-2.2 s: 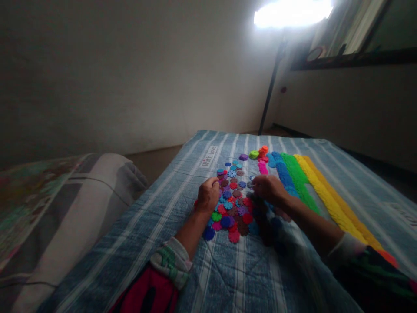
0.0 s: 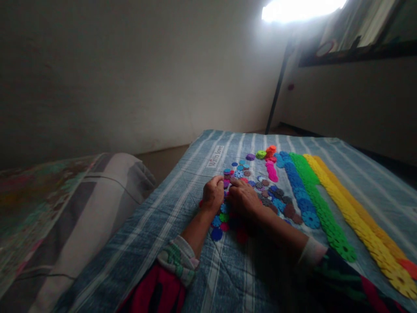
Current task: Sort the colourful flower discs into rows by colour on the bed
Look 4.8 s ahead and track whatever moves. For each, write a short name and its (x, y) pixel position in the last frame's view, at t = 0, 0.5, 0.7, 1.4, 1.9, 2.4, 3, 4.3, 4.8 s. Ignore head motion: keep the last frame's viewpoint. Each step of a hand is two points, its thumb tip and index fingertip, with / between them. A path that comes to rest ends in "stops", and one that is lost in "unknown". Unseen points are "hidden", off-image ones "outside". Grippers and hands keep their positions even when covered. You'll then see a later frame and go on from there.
small pink flower disc: hidden hidden hidden hidden (228, 181) (227, 182) (228, 179) (275, 177) (275, 178)
right hand: (228, 195)/(229, 197) (237, 186)/(238, 188) (234, 183)/(233, 184) (236, 172)/(235, 173) (236, 170)/(237, 172) (230, 180)/(229, 179) (226, 182)/(227, 179) (277, 178)/(273, 174) (268, 184)/(266, 182)

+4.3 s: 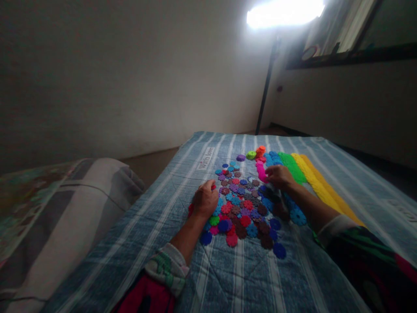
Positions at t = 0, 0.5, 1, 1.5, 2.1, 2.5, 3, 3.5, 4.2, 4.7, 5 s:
left hand: (213, 191)/(216, 182) (213, 190)/(216, 182) (213, 182)/(215, 178) (209, 180)/(208, 178) (207, 179)/(208, 179) (209, 179)/(210, 180) (210, 180)/(212, 181) (212, 180)/(212, 179) (208, 180)/(208, 181) (212, 180)/(212, 181) (213, 181)/(213, 181)
right hand: (267, 178)/(263, 175) (259, 185)/(256, 183) (235, 217)/(238, 220) (212, 226)/(217, 217) (214, 223)/(218, 213) (219, 216)/(222, 216) (220, 210)/(222, 210) (218, 210)/(220, 212) (224, 206)/(222, 209) (222, 210)/(221, 214) (225, 205)/(223, 210)

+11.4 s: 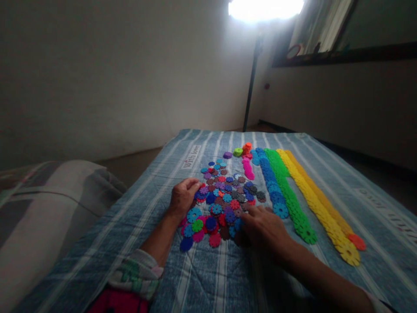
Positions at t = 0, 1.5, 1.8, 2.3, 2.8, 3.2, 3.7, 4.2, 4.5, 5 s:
right hand: (245, 225)/(242, 222) (251, 227)/(249, 232) (250, 226)/(245, 229) (233, 205)/(235, 210) (231, 201)/(235, 198) (231, 190)/(233, 192) (233, 181)/(234, 184) (227, 189)/(232, 193) (227, 190)/(230, 193) (226, 191)/(227, 191)

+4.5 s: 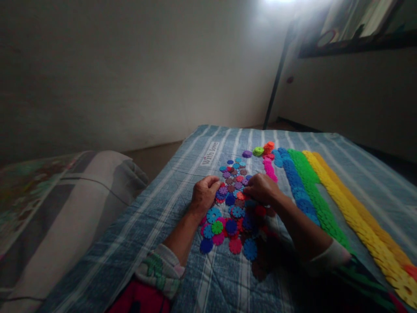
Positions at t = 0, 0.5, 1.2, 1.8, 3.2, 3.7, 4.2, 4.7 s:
left hand: (222, 183)/(222, 182) (222, 182)/(221, 181) (221, 182)/(221, 181) (220, 181)/(219, 180) (219, 176)/(221, 174) (220, 180)/(222, 176) stops
right hand: (247, 190)/(250, 193) (246, 190)/(247, 191) (245, 192)/(248, 192) (249, 190)/(252, 191) (273, 163)/(268, 161) (281, 163)/(275, 162) (279, 163)/(276, 163) (254, 161)/(252, 163)

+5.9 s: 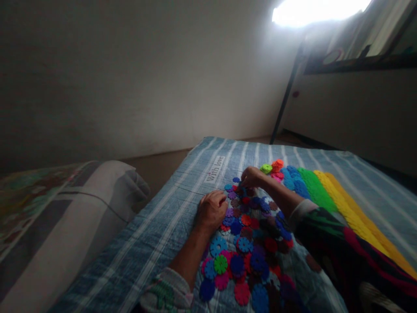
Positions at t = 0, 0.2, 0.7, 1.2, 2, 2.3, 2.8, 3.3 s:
small light blue flower disc: (228, 187) (228, 187) (228, 187) (228, 187) (228, 187) (228, 187) (233, 183) (237, 179)
small light blue flower disc: hidden hidden (243, 178) (289, 178) (290, 181) hidden hidden hidden
right hand: (243, 188)/(242, 186) (244, 187)/(242, 184) (246, 184)/(246, 184) (289, 181)/(291, 181) (292, 180)/(290, 181) (267, 183)/(267, 185) (226, 187)/(230, 185) (241, 183)/(240, 178)

